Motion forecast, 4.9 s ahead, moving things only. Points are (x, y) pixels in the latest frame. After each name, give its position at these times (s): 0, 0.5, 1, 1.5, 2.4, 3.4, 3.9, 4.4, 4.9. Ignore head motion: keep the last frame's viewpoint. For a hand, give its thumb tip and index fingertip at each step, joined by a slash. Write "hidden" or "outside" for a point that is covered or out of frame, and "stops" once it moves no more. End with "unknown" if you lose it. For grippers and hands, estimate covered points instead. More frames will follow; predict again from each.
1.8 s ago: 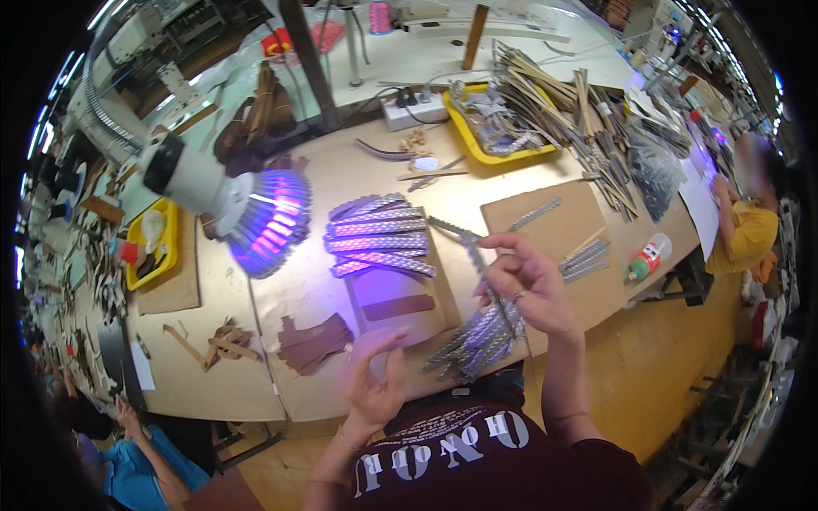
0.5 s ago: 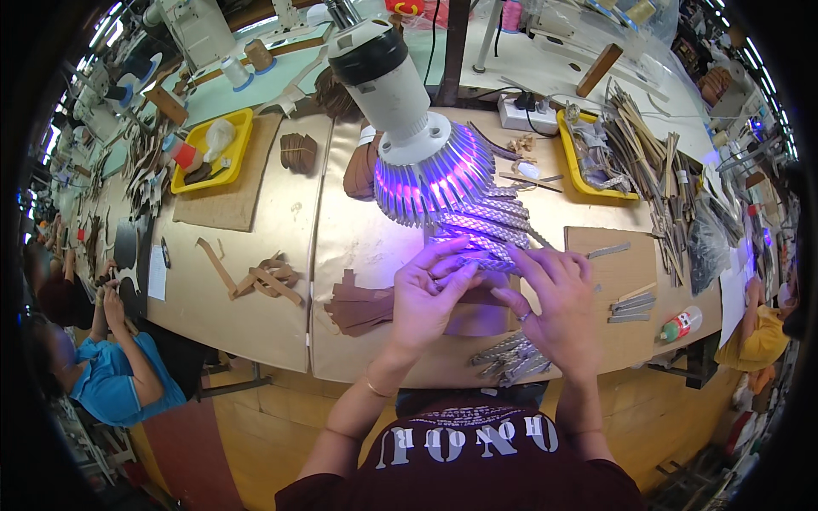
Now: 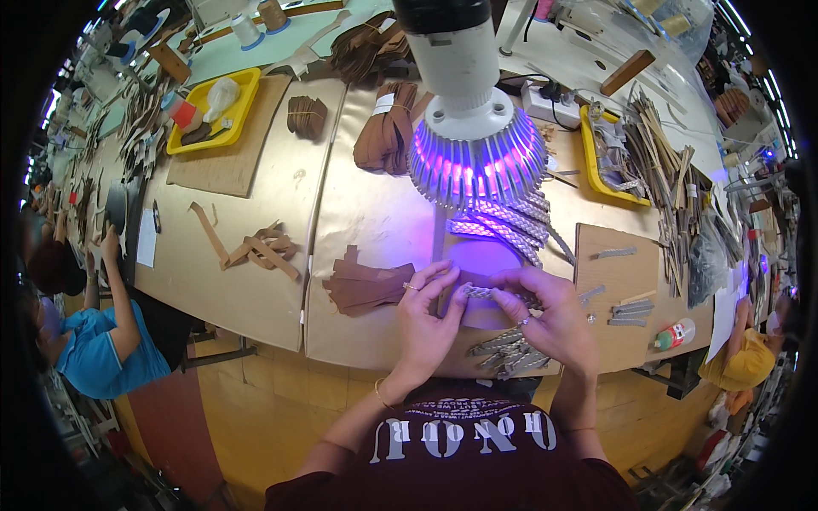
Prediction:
silver braided strip: (496, 295) (487, 288) (486, 285) (482, 284) (491, 288) (507, 287) (494, 285) (504, 294) (505, 292)
brown leather strip: (478, 280) (478, 280) (478, 280) hidden hidden (489, 292) (477, 288) (488, 286) (488, 287)
left hand: (463, 291)/(454, 271) (449, 290)/(439, 261) (450, 290)/(441, 262) (440, 286)/(433, 258) (458, 312)/(461, 294) (458, 309)/(466, 289) (455, 315)/(459, 293) (482, 336)/(483, 302) (489, 332)/(484, 297)
right hand: (498, 293)/(496, 277) (483, 288)/(495, 264) (482, 284)/(497, 259) (476, 282)/(497, 256) (473, 278)/(489, 262) (513, 289)/(529, 297) (499, 287)/(513, 297) (507, 294)/(519, 308) (508, 287)/(520, 293)

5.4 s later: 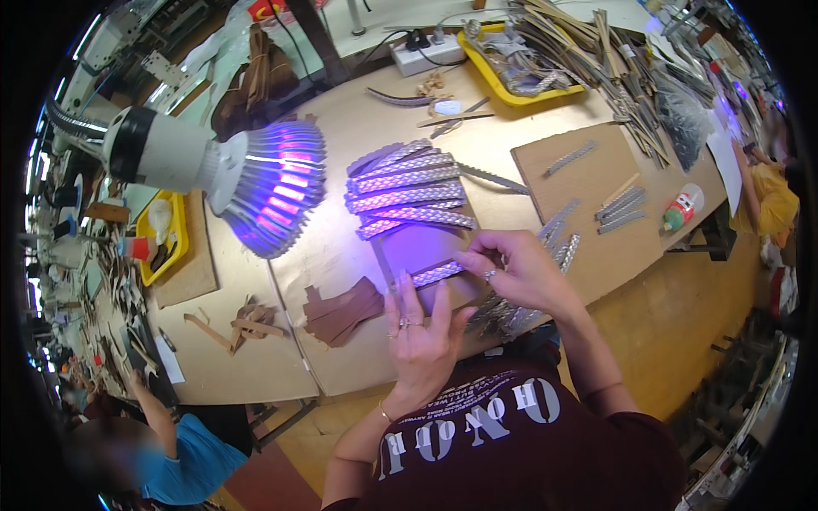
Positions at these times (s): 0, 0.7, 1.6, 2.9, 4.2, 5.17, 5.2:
silver braided strip: (447, 268) (441, 272) (418, 214) stops
brown leather strip: hidden hidden (358, 295) (437, 264) stops
silver braided strip: hidden hidden hidden hidden (571, 190) (446, 230) (449, 238)
left hand: (468, 306)/(441, 281) (473, 314)/(442, 284) (372, 299)/(362, 290) (464, 316)/(427, 278) (449, 308)/(395, 286) (405, 245)/(359, 219) (411, 253)/(367, 225)
right hand: (459, 260)/(474, 266) (456, 262)/(474, 261) (438, 293)/(452, 283) (469, 237)/(469, 244) (584, 207)/(583, 203) (466, 246)/(467, 218) (465, 255)/(465, 228)

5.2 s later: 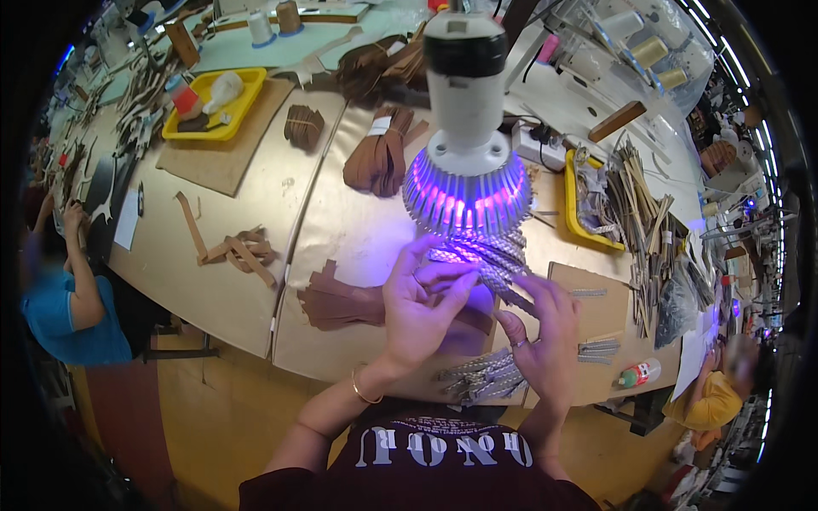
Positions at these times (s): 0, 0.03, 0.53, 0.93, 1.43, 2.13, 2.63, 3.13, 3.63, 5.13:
silver braided strip: (501, 289) (499, 295) (472, 328) (468, 330) (463, 319) (466, 318) (464, 317) (463, 316) (465, 315) (455, 317)
left hand: (466, 280)/(440, 235) (466, 289)/(442, 244) (445, 316)/(441, 293) (446, 310)/(442, 294) (433, 310)/(425, 276) (427, 308)/(418, 275) (425, 308)/(417, 275) (427, 302)/(413, 275) (440, 332)/(444, 315) (442, 333)/(442, 315)
right hand: (504, 309)/(517, 289) (499, 314)/(511, 295) (471, 327)/(477, 322) (462, 329)/(470, 323) (462, 318)/(467, 317) (461, 314)/(465, 317) (459, 316)/(465, 316) (454, 312)/(463, 317) (451, 307)/(462, 312) (481, 320)/(484, 332)

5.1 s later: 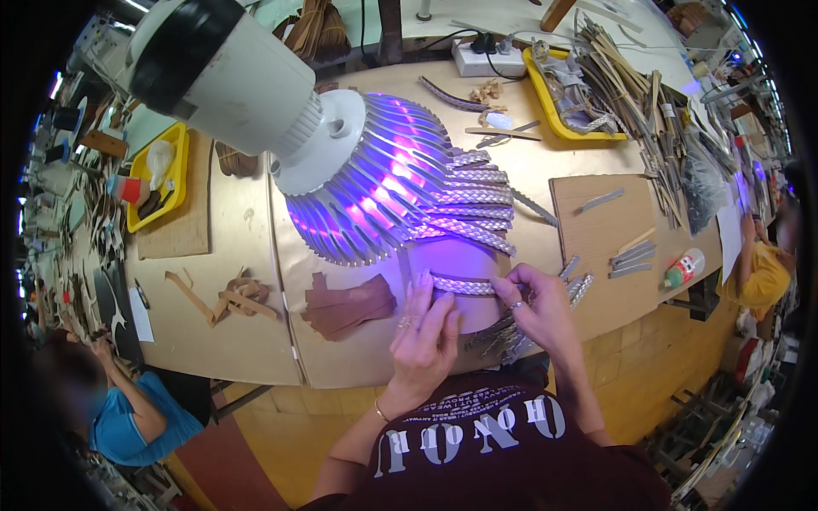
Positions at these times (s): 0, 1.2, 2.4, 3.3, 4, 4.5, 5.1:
brown leather strip: (463, 280) (458, 284) (457, 296) (448, 241) hidden hidden hidden
silver braided strip: (463, 287) (459, 291) (457, 303) (447, 238) (454, 228) stops
left hand: (454, 309)/(446, 293) (477, 329)/(459, 297) (472, 340)/(461, 309) (464, 335)/(423, 320) (416, 324)/(399, 311) (409, 326)/(400, 319) (379, 318)/(372, 302)
right hand: (491, 281)/(502, 290) (490, 283)/(497, 291) (487, 290)/(501, 295) (510, 232)/(511, 237) (505, 283)/(519, 286) (453, 345)/(472, 340) (453, 352)/(477, 347)

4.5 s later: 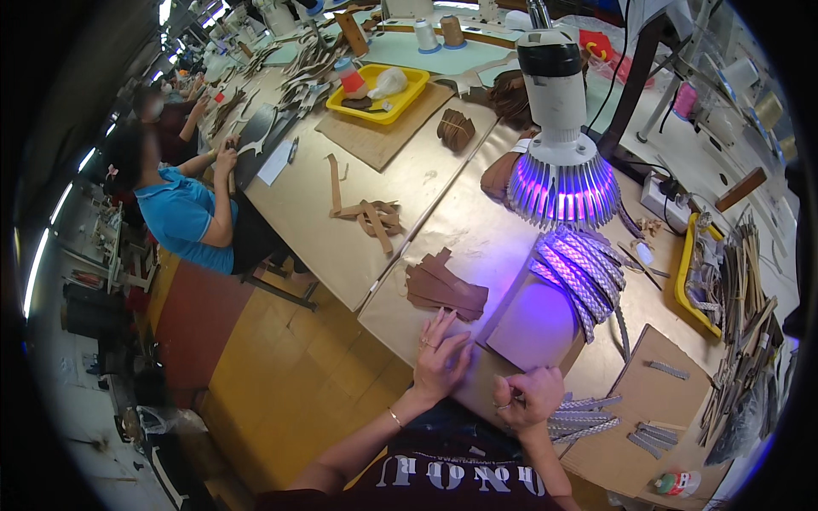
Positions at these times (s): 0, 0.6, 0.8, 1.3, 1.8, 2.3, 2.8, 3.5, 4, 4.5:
brown leather strip: hidden hidden hidden (455, 291) (395, 268) (534, 340) (544, 335) (540, 328) stops
silver braided strip: hidden hidden hidden hidden hidden hidden hidden hidden (587, 403) (633, 406)
left hand: (466, 346)/(466, 335) (454, 320)/(462, 304) (452, 318)/(461, 301) (461, 302)/(465, 290) (378, 264)/(385, 260) (517, 372)/(530, 350) (511, 325)/(515, 293) (516, 365)/(515, 319) (502, 372)/(496, 335) (529, 437)/(550, 413)
right hand: (492, 376)/(508, 384) (488, 380)/(507, 390) (489, 379)/(509, 390) (435, 370)/(447, 362) (430, 344)/(450, 336) (543, 357)/(549, 347) (574, 353)/(585, 343) (579, 358)/(593, 355) (555, 429)/(568, 420) (655, 398)/(652, 393)

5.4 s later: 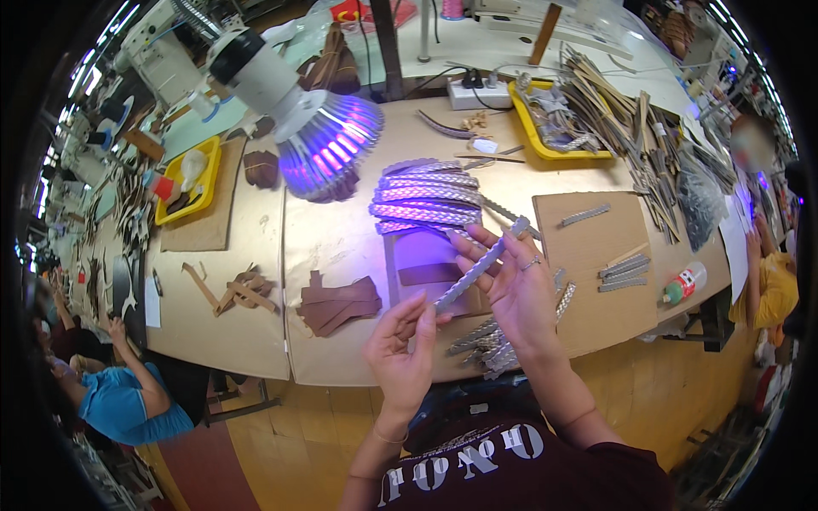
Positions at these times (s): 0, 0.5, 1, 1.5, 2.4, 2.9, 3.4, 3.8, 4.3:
silver braided strip: (481, 266) (480, 274) (474, 273) (445, 251) (443, 248) (452, 253) (428, 260) (415, 278) (438, 309)
left hand: (430, 314)/(415, 287) (417, 308)/(413, 291) (425, 309)/(415, 279) (383, 283)/(377, 257) (381, 277)/(380, 257) (404, 292)/(380, 269) (378, 286)/(361, 267) (396, 303)/(381, 278) (408, 301)/(407, 289)
right hand: (512, 230)/(497, 226) (497, 244)/(498, 239) (493, 248)/(498, 246) (454, 235)/(469, 234) (455, 236)/(473, 231) (453, 259)/(482, 245) (443, 254)/(517, 182) (416, 293)/(410, 270) (434, 296)/(424, 303)

